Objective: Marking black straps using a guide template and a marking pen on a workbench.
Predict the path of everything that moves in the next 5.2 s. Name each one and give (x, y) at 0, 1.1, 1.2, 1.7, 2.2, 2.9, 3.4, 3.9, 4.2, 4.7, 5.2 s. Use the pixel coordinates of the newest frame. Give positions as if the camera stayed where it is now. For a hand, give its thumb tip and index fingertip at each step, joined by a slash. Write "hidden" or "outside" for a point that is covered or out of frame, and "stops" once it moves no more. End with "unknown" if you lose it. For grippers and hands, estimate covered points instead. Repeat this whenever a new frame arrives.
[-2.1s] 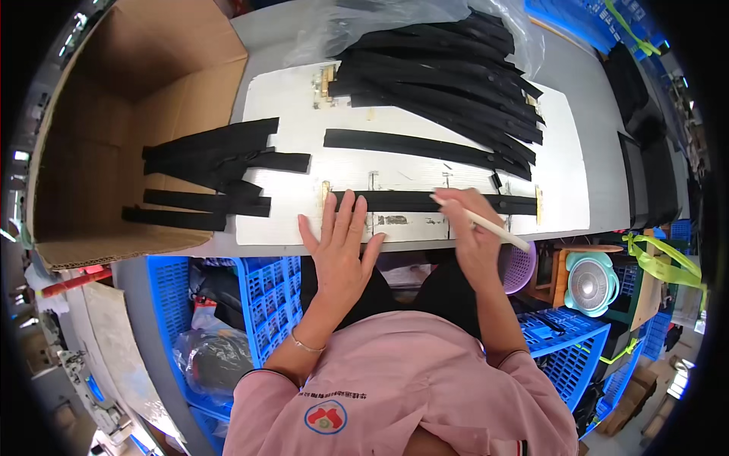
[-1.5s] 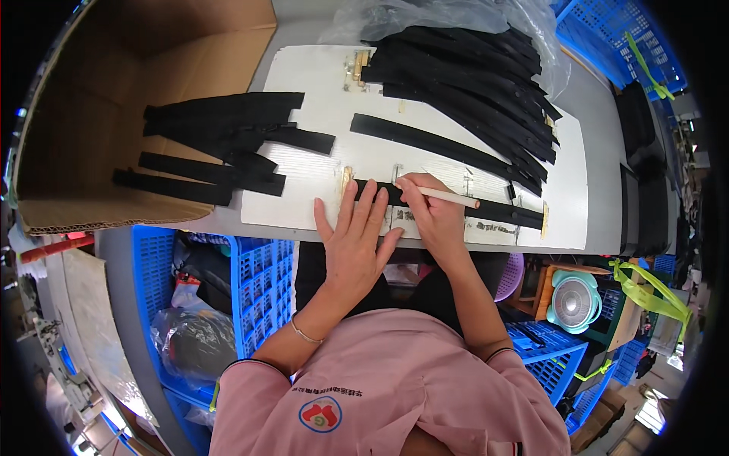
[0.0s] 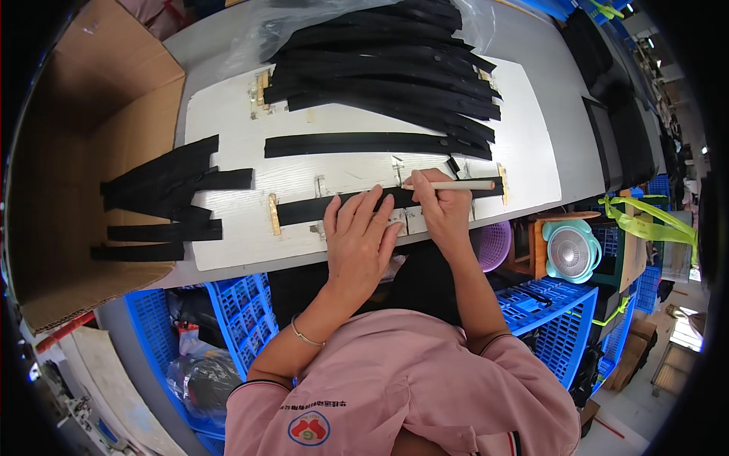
white marking pen: (449, 186) (506, 178) (503, 178) (502, 181) (514, 190) (515, 185) (491, 223) (493, 230) (497, 231) (452, 212) (374, 193)
black strap: (393, 197) (392, 200) (390, 199) (390, 198) (384, 193) (380, 126) stops
black strap: (182, 182) (182, 182) (182, 182) (182, 182) (182, 182) (171, 187) (346, 198) (406, 198) (397, 199) (384, 200) (377, 204)
left hand: (395, 228)/(390, 201) (445, 209)/(447, 194) (457, 201)/(458, 189) (454, 196)/(457, 186) (422, 199)/(449, 167) (230, 197)/(233, 166) (410, 191)/(415, 177) (361, 198)/(368, 180) (336, 240)/(327, 209) (340, 244)/(321, 211) (346, 242)/(315, 208)
right hand: (416, 177)/(412, 188) (481, 168)/(470, 178) (479, 168)/(469, 177) (478, 174)/(470, 184) (489, 179)/(480, 194) (491, 172)/(480, 183) (476, 189)/(481, 172) (482, 205)/(494, 184) (492, 204)/(499, 185) (419, 195)/(408, 183) (337, 196)/(335, 194)

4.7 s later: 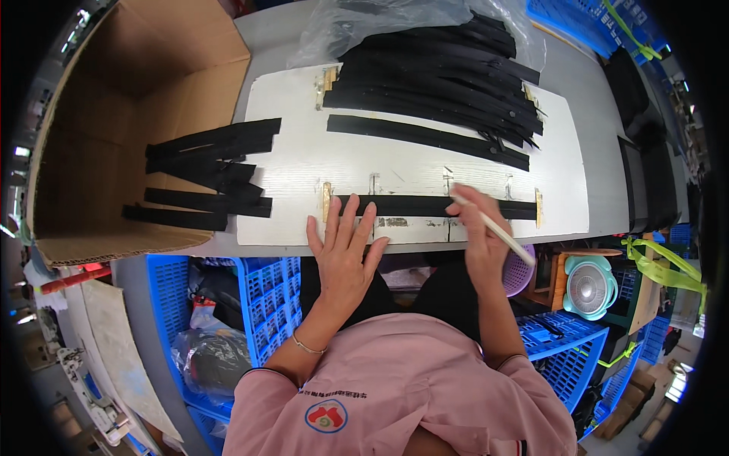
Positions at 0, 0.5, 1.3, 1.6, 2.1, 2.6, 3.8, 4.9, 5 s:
white marking pen: (492, 226) (423, 199) (420, 204) (493, 204) (489, 201) (488, 203) (544, 206) (534, 205) (531, 204)
left hand: (382, 242)/(370, 207) (388, 241)/(365, 204) (387, 242)/(367, 203) (384, 242)/(364, 205) (385, 240)/(366, 203) (437, 216)/(439, 207) (440, 215)/(444, 206) (491, 216)/(494, 207) (490, 216)/(494, 207)
right hand: (465, 206)/(456, 194) (388, 195)/(386, 194) (385, 208)/(386, 213) (455, 194)/(447, 199) (460, 190)/(456, 197) (460, 192)/(456, 198) (523, 194)/(513, 202) (510, 200)/(505, 209) (510, 200)/(505, 210)

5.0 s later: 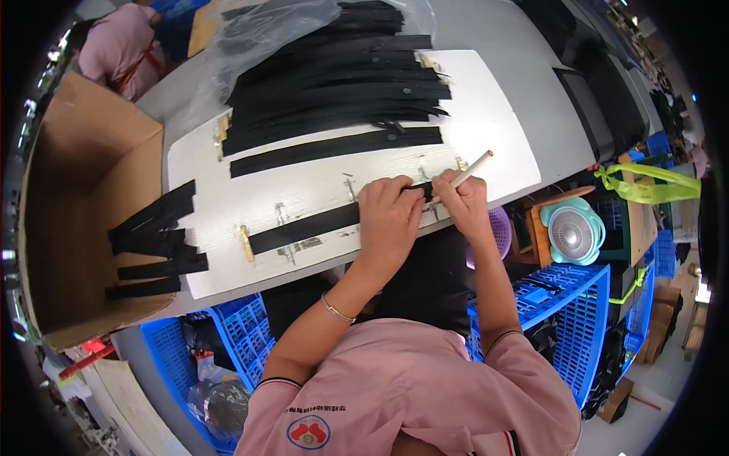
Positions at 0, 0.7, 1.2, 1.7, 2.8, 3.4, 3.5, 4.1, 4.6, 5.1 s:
white marking pen: (462, 177) (488, 178) (482, 177) (452, 220) (478, 223) (342, 211) (339, 214) (338, 216) (385, 206) (408, 192)
black strap: (353, 213) (338, 154) stops
black strap: hidden hidden (155, 243) (293, 229) (356, 212) stops
left hand: (418, 204)/(418, 194) (353, 179)/(344, 148) (185, 238)/(180, 231) (383, 207)/(384, 185) (306, 264)/(281, 238) (313, 261)/(285, 235) (312, 262)/(285, 236) stops
right hand: (436, 181)/(436, 191) (464, 167)/(455, 180) (453, 170)/(447, 179) (430, 192)/(428, 178) (472, 200)/(468, 182) (307, 217)/(303, 216) (305, 219)/(304, 217) (305, 227)/(308, 232) (346, 206)/(341, 216) (376, 190)/(373, 196)

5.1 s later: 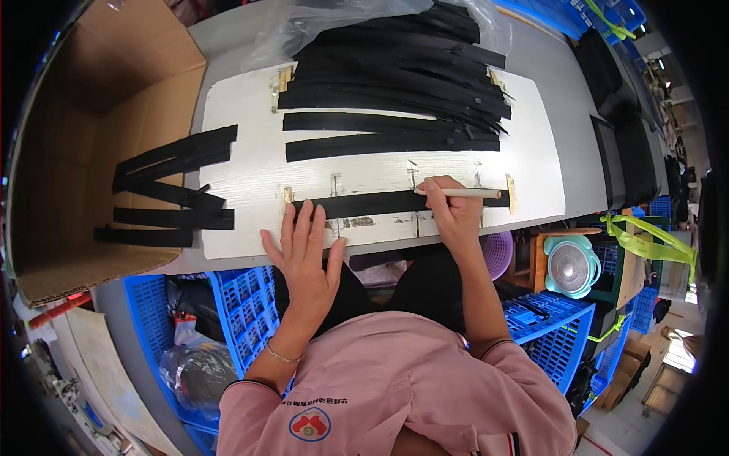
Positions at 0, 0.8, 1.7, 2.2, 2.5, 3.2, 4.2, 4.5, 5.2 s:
white marking pen: (458, 193) (458, 199) (518, 192) (512, 193) (506, 195) (504, 196) (523, 205) (522, 204) (482, 252)
black strap: (401, 202) (401, 202) (395, 199) (400, 201) (398, 202) (392, 199) (397, 149) stops
black strap: hidden hidden hidden hidden hidden hidden (167, 156) (168, 154) (385, 198)
left hand: (340, 243)/(321, 211) (405, 210)/(405, 202) (396, 209)/(397, 201) (464, 200)/(465, 193) (464, 202)/(466, 193) (459, 202)/(462, 192) (198, 178)/(203, 144) (189, 160)/(188, 144) (430, 224)/(432, 186)
right hand: (428, 183)/(422, 188) (424, 193)/(422, 200) (498, 179)/(484, 184) (490, 183)/(479, 185) (484, 184)/(475, 186) (481, 192)/(475, 199) (503, 190)/(493, 196) (500, 189)/(490, 195) (466, 222)/(474, 205)

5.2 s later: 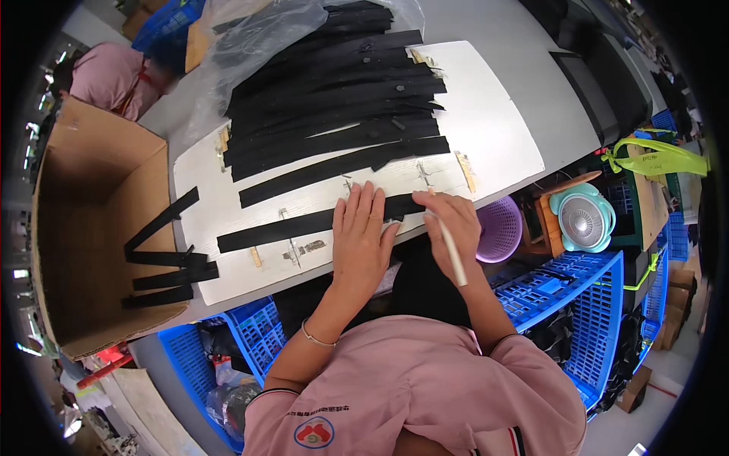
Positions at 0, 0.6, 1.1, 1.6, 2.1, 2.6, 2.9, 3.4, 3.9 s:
white marking pen: (448, 242) (476, 220) (468, 215) (337, 209) (335, 213) (360, 213) (409, 187) (406, 189) (402, 194)
black strap: (325, 220) (352, 212) (335, 218) (337, 218) (331, 220) (338, 218) (340, 218) (345, 216) (350, 215)
left hand: (392, 226)/(380, 190) (340, 252)/(316, 220) (318, 265)/(285, 239) (323, 264)/(289, 240) (323, 264)/(289, 240) (321, 264)/(289, 240) (324, 265)/(290, 239) (374, 253)/(351, 221) (369, 251)/(350, 222)
right hand: (423, 215)/(422, 196) (462, 197)/(460, 180) (446, 190)/(440, 170) (304, 219)/(304, 219) (303, 222)/(307, 223) (324, 223)/(325, 230) (378, 184)/(375, 191) (372, 189)/(371, 196) (373, 202)/(377, 213)

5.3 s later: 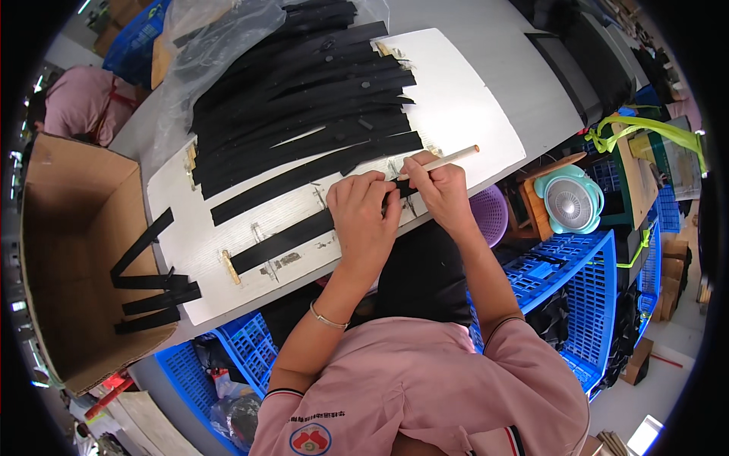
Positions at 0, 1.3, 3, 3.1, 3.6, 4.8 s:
white marking pen: (437, 163) (466, 165) (453, 172) (458, 174) (420, 197) (457, 211)
black strap: (331, 220) (319, 186) stops
black strap: (141, 243) (141, 243) (215, 263) (217, 259) (268, 252) (321, 220)
left hand: (393, 193)/(391, 188) (314, 188)/(312, 165) (269, 222)/(271, 215) (259, 226)/(259, 214) (310, 240)/(302, 235) (292, 268)/(267, 243)
right hand: (408, 162)/(404, 172) (438, 158)/(430, 173) (417, 163)/(411, 164) (423, 163)/(416, 163) (402, 184)/(396, 169) (445, 189)/(442, 172)

